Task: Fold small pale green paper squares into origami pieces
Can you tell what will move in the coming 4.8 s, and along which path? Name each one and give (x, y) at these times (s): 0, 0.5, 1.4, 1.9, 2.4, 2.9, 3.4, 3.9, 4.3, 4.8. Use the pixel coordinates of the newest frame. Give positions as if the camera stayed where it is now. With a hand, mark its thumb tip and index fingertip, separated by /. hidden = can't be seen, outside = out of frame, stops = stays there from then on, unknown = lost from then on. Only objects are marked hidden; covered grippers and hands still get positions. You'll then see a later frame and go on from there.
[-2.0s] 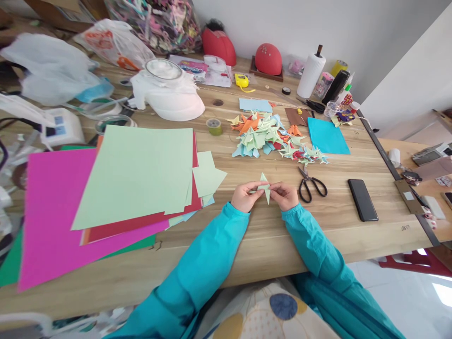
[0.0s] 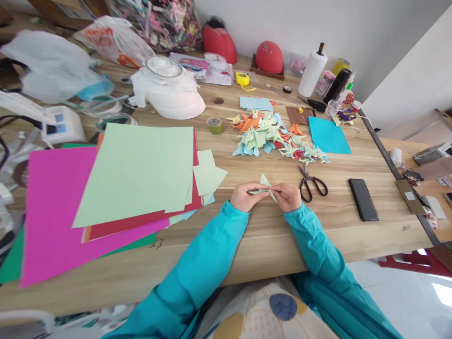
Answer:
left hand: (271, 194)/(269, 189) (270, 194)/(268, 179) (269, 195)/(268, 183) (271, 195)/(267, 182) (272, 195)/(267, 183) (272, 197)/(269, 185) (267, 190)/(265, 187) (269, 190)/(264, 191) stops
right hand: (272, 192)/(268, 191) (269, 193)/(271, 190) (270, 194)/(271, 195) (268, 191)/(270, 193) (268, 191)/(271, 192) (271, 191)/(271, 195) (265, 194)/(266, 197) stops

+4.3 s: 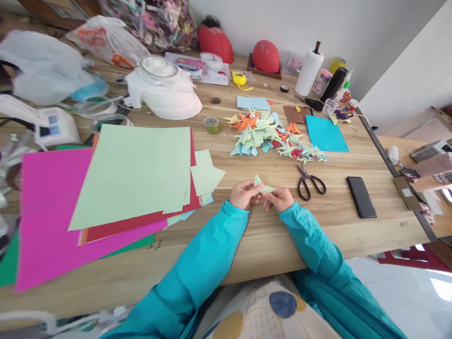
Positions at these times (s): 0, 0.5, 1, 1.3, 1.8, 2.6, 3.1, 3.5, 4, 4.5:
left hand: (266, 185)/(262, 188) (266, 190)/(263, 190) (266, 187)/(263, 185) (266, 187)/(257, 169) (268, 188)/(266, 188) (270, 191)/(265, 186) (271, 191)/(265, 187) (271, 193)/(265, 187) (269, 194)/(266, 186) (268, 190)/(266, 186)
right hand: (263, 193)/(263, 201) (263, 193)/(263, 198) (268, 188)/(271, 185) (269, 187)/(271, 185) (270, 187)/(271, 187) (270, 187)/(270, 184) (274, 184)/(271, 180) (271, 185)/(272, 179) (265, 189)/(269, 182) (264, 192)/(268, 182)

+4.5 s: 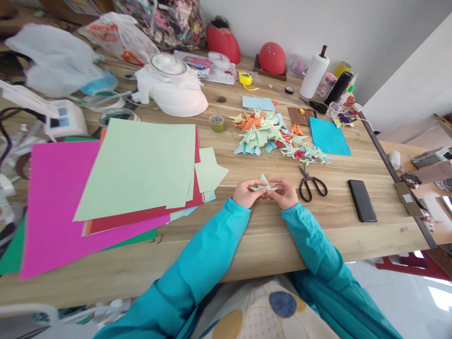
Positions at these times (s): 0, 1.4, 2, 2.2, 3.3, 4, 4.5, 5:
pale green origami piece: (265, 184) (268, 181) (270, 178) (271, 177) (272, 186) stops
left hand: (270, 190)/(268, 186) (264, 180)/(266, 175) (260, 178)/(263, 181) (269, 190)/(266, 181) (269, 186)/(266, 185) (269, 187)/(266, 185) (271, 190)/(266, 186) (268, 192)/(272, 193)

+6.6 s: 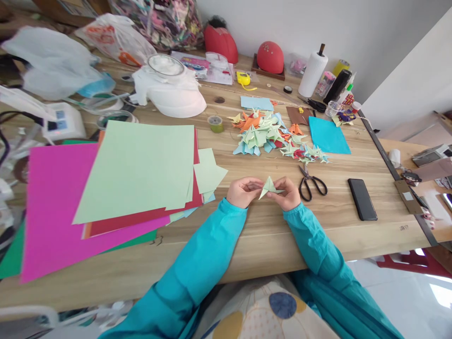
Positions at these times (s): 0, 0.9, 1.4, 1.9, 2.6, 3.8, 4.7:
left hand: (268, 191)/(264, 184) (266, 191)/(265, 189) (266, 191)/(267, 191) (267, 188)/(268, 188) (271, 189)/(268, 189) (272, 193)/(269, 184) (271, 193)/(268, 193)
right hand: (266, 196)/(272, 188) (267, 198)/(269, 193) (267, 199)/(271, 194) (267, 196)/(270, 192) (271, 186)/(271, 190) (272, 185)/(272, 192) (269, 188)/(270, 193)

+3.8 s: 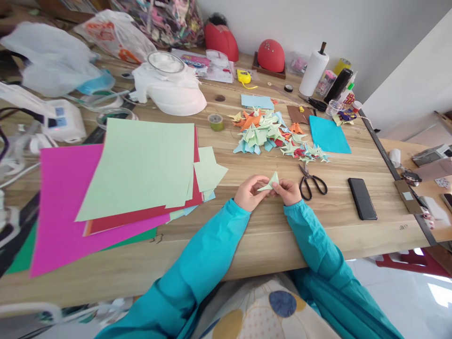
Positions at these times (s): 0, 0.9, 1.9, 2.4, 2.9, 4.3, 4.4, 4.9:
left hand: (272, 192)/(269, 183) (271, 191)/(268, 192) (271, 191)/(269, 189) (270, 190)/(269, 190) (270, 187)/(265, 183) (268, 189)/(269, 188) stops
right hand: (272, 184)/(272, 191) (270, 187)/(270, 192) (270, 187)/(270, 191) (272, 186)/(270, 189) (267, 191)/(268, 193) stops

